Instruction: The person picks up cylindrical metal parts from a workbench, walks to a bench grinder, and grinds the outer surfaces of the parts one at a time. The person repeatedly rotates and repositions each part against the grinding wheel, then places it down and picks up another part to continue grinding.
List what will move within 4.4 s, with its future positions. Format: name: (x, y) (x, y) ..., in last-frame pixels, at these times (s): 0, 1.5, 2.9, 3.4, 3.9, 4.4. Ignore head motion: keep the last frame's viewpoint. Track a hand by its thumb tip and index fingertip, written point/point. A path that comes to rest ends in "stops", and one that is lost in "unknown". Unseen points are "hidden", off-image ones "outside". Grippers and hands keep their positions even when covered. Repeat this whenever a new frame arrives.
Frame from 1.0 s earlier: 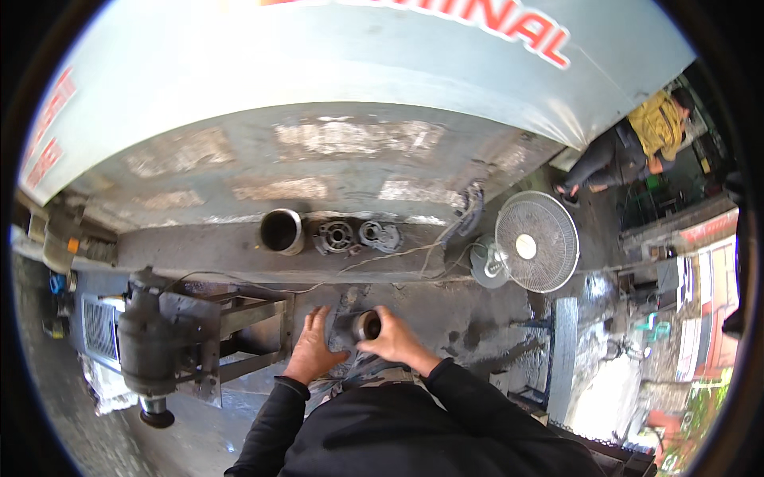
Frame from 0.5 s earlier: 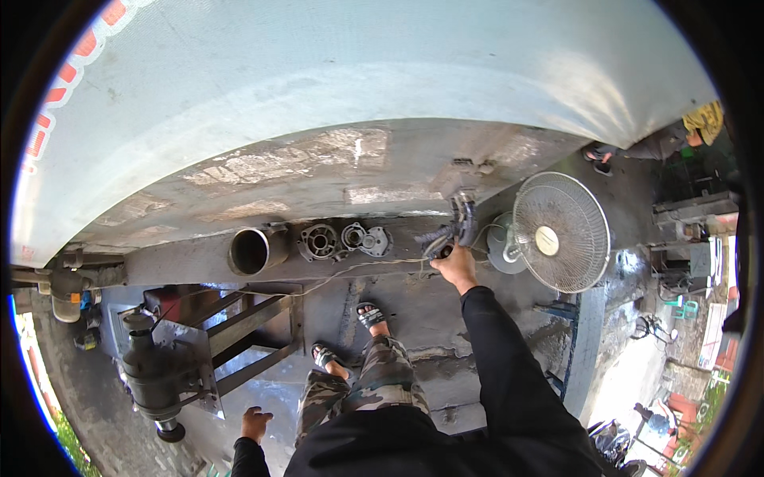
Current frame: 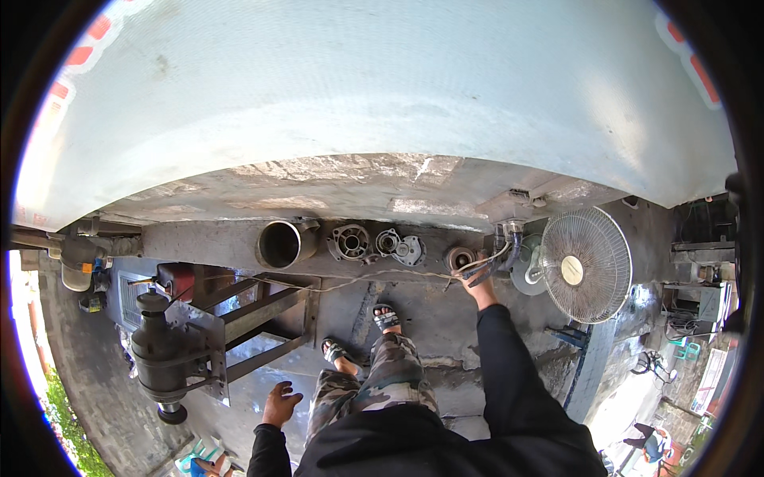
grey cast metal gear housing: (400, 247) (266, 405) (235, 400) stops
left hand: (300, 397)/(289, 384) (239, 413)/(239, 391) (206, 413)/(214, 400) (212, 413)/(217, 401) stops
right hand: (452, 273)/(468, 252) (243, 394)/(251, 402) (209, 398)/(217, 407) (212, 402)/(225, 408) (220, 394)/(222, 405) (216, 396)/(219, 407)

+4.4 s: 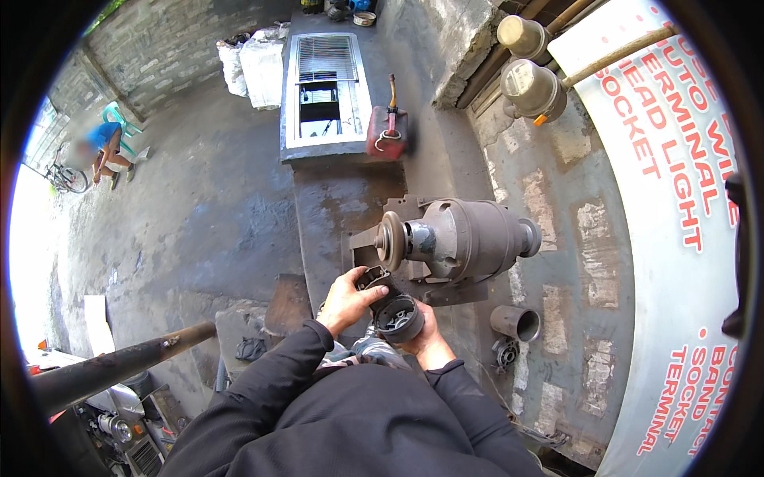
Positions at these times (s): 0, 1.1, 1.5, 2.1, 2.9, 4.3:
grey cast metal gear housing: (390, 309) (390, 308) (394, 309) (383, 323) (367, 280) (370, 280)
left hand: (384, 290)/(367, 269) (381, 298)/(398, 290) (385, 303)/(401, 292) (377, 298)/(390, 309) (355, 244)/(359, 246) (360, 247)/(372, 258)
right hand: (407, 295)/(385, 295) (389, 309)/(417, 284) (392, 312)/(419, 286) (420, 296)/(396, 295) (394, 282)/(379, 274) (390, 289)/(382, 285)

